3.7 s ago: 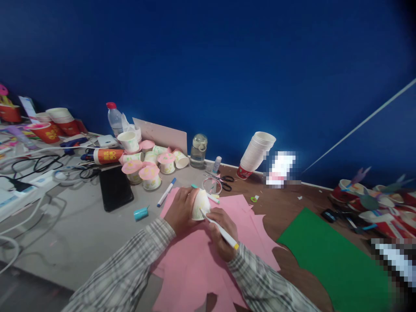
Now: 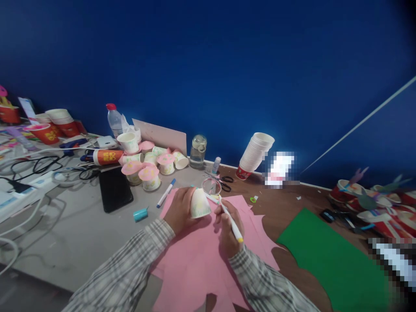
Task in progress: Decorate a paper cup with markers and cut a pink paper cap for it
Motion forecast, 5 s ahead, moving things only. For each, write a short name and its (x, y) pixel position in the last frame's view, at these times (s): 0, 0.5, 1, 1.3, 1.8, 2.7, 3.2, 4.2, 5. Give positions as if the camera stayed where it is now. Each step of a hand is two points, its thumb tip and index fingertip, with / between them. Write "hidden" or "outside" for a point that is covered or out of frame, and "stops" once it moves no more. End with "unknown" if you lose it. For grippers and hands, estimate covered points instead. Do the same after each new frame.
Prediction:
white marker with yellow end: (231, 222) (221, 213) (216, 221) (222, 223) (226, 223) stops
left hand: (205, 218)/(197, 187) (206, 220)/(198, 188) (206, 227)/(197, 187) (207, 218)/(198, 186) (207, 219)/(199, 187) (206, 223)/(199, 188) stops
right hand: (225, 214)/(222, 202) (216, 216)/(214, 199) (213, 215)/(209, 205) (212, 218)/(213, 206) (226, 220)/(214, 207) (219, 217)/(212, 212) stops

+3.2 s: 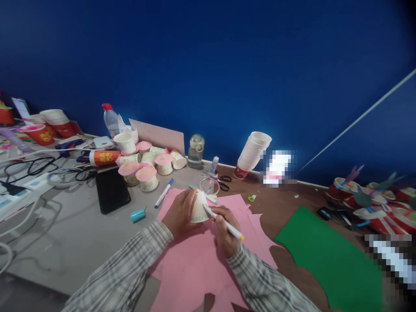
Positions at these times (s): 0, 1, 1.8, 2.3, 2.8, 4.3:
right hand: (219, 215)/(212, 211) (219, 215)/(211, 211) (216, 214)/(210, 210) (216, 216)/(209, 211) (216, 218)/(210, 214) (214, 222)/(208, 218)

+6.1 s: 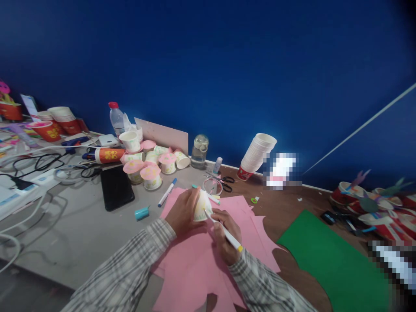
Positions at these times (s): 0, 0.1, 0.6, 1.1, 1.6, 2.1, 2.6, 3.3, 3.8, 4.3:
white marker with yellow end: (226, 232) (226, 230) (227, 232) (231, 221) (228, 214) (226, 218) (220, 221) (229, 225) stops
left hand: (207, 225)/(200, 187) (208, 226)/(200, 187) (208, 226)/(200, 187) (205, 216)/(191, 181) (206, 220)/(195, 185) (208, 231)/(198, 186) (208, 225)/(199, 186) stops
right hand: (218, 222)/(212, 217) (218, 221)/(212, 216) (220, 224)/(215, 215) (227, 218)/(224, 202) (219, 215)/(221, 201) (221, 216)/(218, 203) (217, 215)/(212, 206) (225, 218)/(216, 207) (223, 217)/(218, 212) (222, 217)/(217, 212)

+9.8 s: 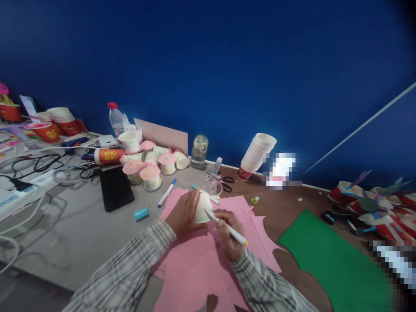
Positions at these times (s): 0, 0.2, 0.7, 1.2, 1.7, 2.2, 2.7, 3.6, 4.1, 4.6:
white marker with yellow end: (228, 228) (225, 227) (227, 230) (228, 226) (228, 229) (228, 229) (234, 221) (221, 220) (231, 226) (229, 222)
right hand: (221, 220)/(215, 216) (219, 219)/(214, 215) (219, 221)/(213, 218) (222, 218)/(216, 214) (221, 220)/(216, 216) (221, 221)/(215, 217) (228, 211)/(224, 202) (216, 221)/(213, 205) (226, 220)/(219, 206) (228, 218)/(217, 208)

